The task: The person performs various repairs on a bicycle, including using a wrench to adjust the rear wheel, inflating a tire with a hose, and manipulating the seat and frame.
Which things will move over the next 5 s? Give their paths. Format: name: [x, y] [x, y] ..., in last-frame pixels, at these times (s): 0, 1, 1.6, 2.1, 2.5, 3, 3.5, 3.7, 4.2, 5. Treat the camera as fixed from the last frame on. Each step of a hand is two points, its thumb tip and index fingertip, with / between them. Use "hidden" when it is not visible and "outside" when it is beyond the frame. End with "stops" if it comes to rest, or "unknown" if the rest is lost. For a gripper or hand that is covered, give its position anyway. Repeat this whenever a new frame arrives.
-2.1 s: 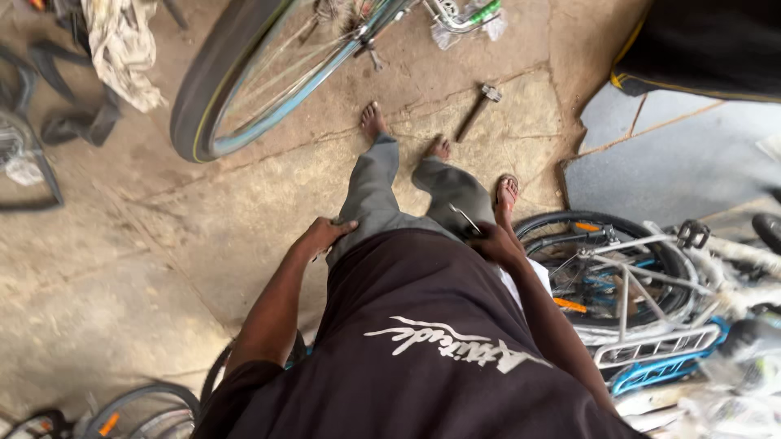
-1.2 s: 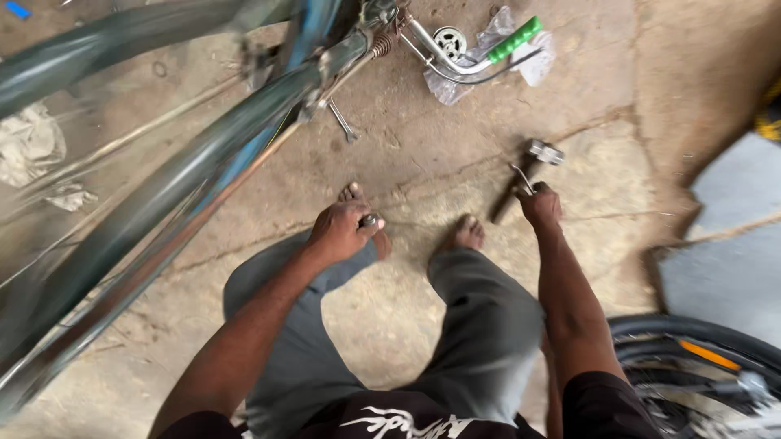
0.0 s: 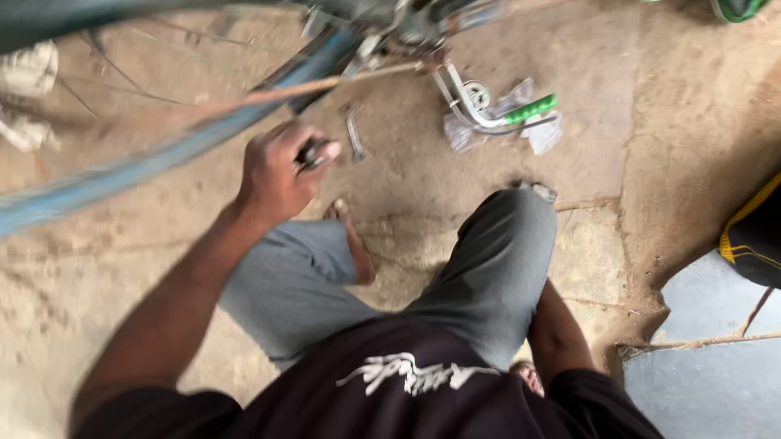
long silver ring spanner: hidden [517, 202] [520, 209] [560, 220] [423, 116] [404, 96] [405, 101] [402, 101] [396, 98] [408, 159]
small open-ended spanner: [311, 154] [375, 171] [366, 170] stops
blue-rimmed bicycle rear wheel: [183, 98] [183, 98] [183, 98] [127, 119] [122, 113] [121, 103] [110, 91] stops
left hand: [333, 151]/[320, 145] [371, 168]/[358, 148] [271, 138]/[262, 137] [329, 122]/[294, 72] [340, 120]/[304, 62] [353, 113]/[308, 43] [340, 94]/[325, 8] [341, 94]/[332, 20] [319, 80]/[342, 52] [344, 93]/[356, 70]
right hand: [499, 215]/[504, 218] [514, 209]/[526, 211] [503, 215]/[520, 220] [550, 211]/[554, 209] [415, 115]/[398, 65] [385, 77]/[375, 50] [392, 86]/[373, 62] [398, 82]/[373, 63] [397, 76]/[362, 54] [393, 149]/[396, 137]

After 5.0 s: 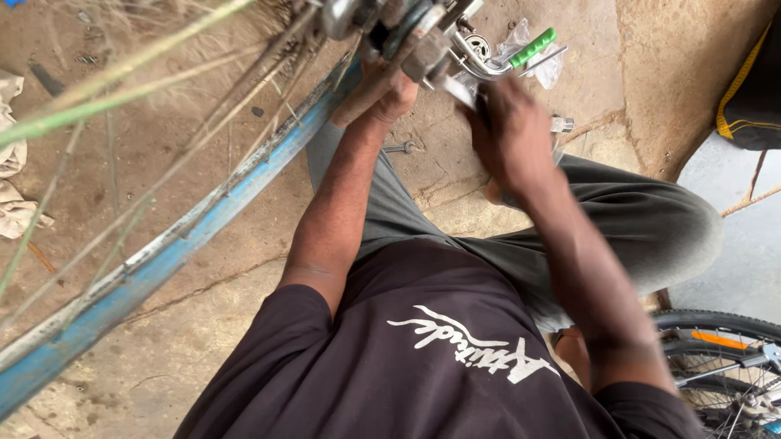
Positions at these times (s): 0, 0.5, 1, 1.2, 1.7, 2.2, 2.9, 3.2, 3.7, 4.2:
long silver ring spanner: [488, 112] [481, 127] [448, 61] [437, 63] [417, 68] [420, 65] [423, 61] [447, 51] [518, 61] [481, 8]
left hand: [416, 62]/[423, 36] [417, 33]/outside unknown
right hand: [470, 107]/[471, 95] [490, 177]/[489, 144] [468, 99]/[454, 61] [436, 58]/[425, 13] [432, 61]/[423, 25] [436, 45]/[428, 23] [433, 55]/[421, 26] [461, 97]/[457, 60] [481, 61]/[513, 30] [427, 53]/outside

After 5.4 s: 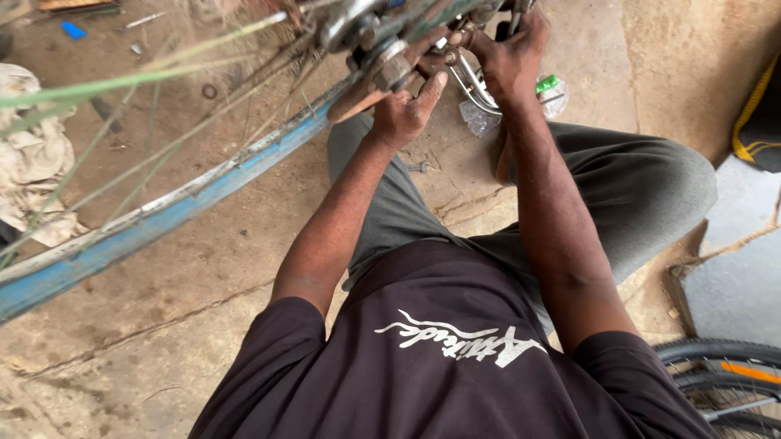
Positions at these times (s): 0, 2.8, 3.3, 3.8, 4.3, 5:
long silver ring spanner: [517, 17] [475, 66] [442, 125] [498, 46] [501, 58] [511, 46]
left hand: [442, 76]/[440, 40] [466, 63]/[491, 82] [444, 133]/[454, 130] [301, 159]/[307, 145] [324, 179]/[328, 163] [347, 68]/[353, 70]

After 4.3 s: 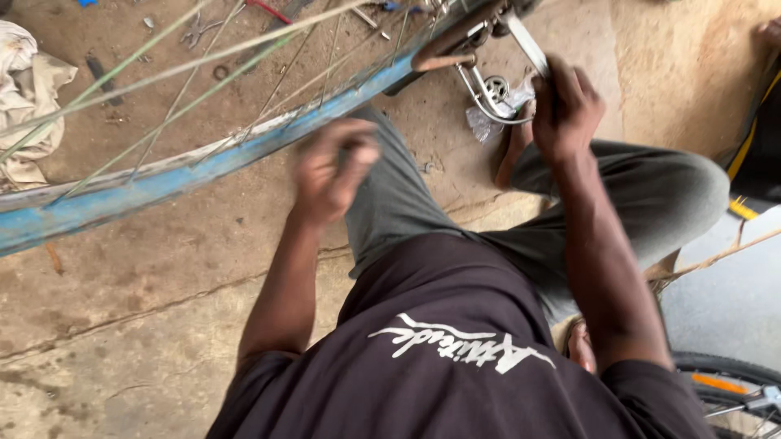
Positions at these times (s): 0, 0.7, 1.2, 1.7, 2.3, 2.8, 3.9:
long silver ring spanner: [532, 51] [533, 48] [530, 54] [617, 54] outside hidden outside
blue-rimmed bicycle rear wheel: [207, 91] [207, 91] [207, 91] [207, 91] [207, 91] [287, 45] [265, 35]
left hand: [362, 148]/[366, 134] [364, 63]/[369, 67] [385, 93]/[379, 80] [178, 115]/[198, 99] [334, 215]/[326, 200] [362, 98]/[336, 86] [455, 32]/[438, 18]
right hand: [541, 71]/[550, 49] [532, 28]/[524, 23] [543, 1]/[531, 1] [628, 52]/[628, 33] [613, 52]/outside unknown

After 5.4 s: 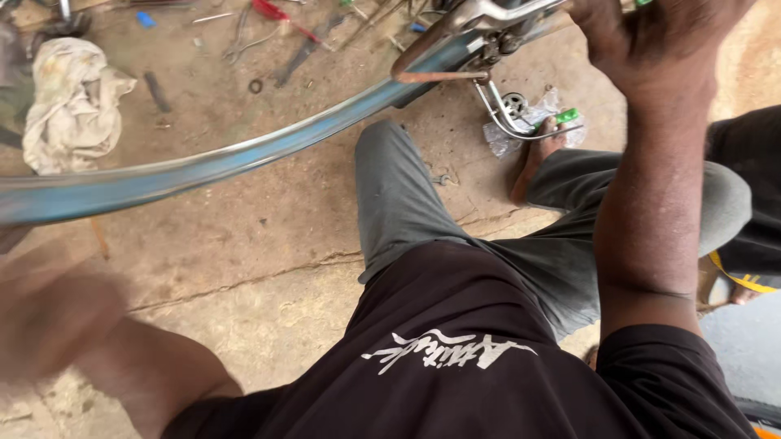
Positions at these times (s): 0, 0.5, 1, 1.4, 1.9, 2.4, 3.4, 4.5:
long silver ring spanner: hidden [585, 7] [571, 7] [579, 27] [588, 26] [591, 30] [579, 24] outside
blue-rimmed bicycle rear wheel: [256, 85] [263, 88] [296, 61] [343, 21] [233, 35] stops
left hand: [150, 200]/[98, 176] [44, 217]/outside unknown

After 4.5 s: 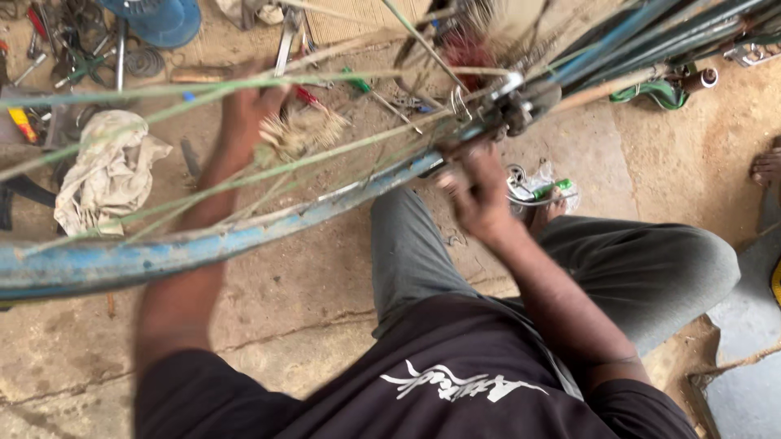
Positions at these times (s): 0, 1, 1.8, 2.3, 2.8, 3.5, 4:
long silver ring spanner: [286, 46] [361, 38] [359, 55] [408, 157] [439, 221] [586, 125] [596, 107]
left hand: [276, 68]/[284, 77] [361, 72]/[368, 61] [359, 70]/[353, 54] [250, 176]/[252, 175] [429, 253]/[430, 226] [56, 307]/[34, 261] [70, 313]/[44, 263]
right hand: [443, 166]/[448, 150] [430, 166]/[442, 140] [429, 170]/[433, 154] [432, 214]/[432, 206] [433, 229]/[425, 228] [589, 143]/[618, 103] [606, 115]/[665, 79]

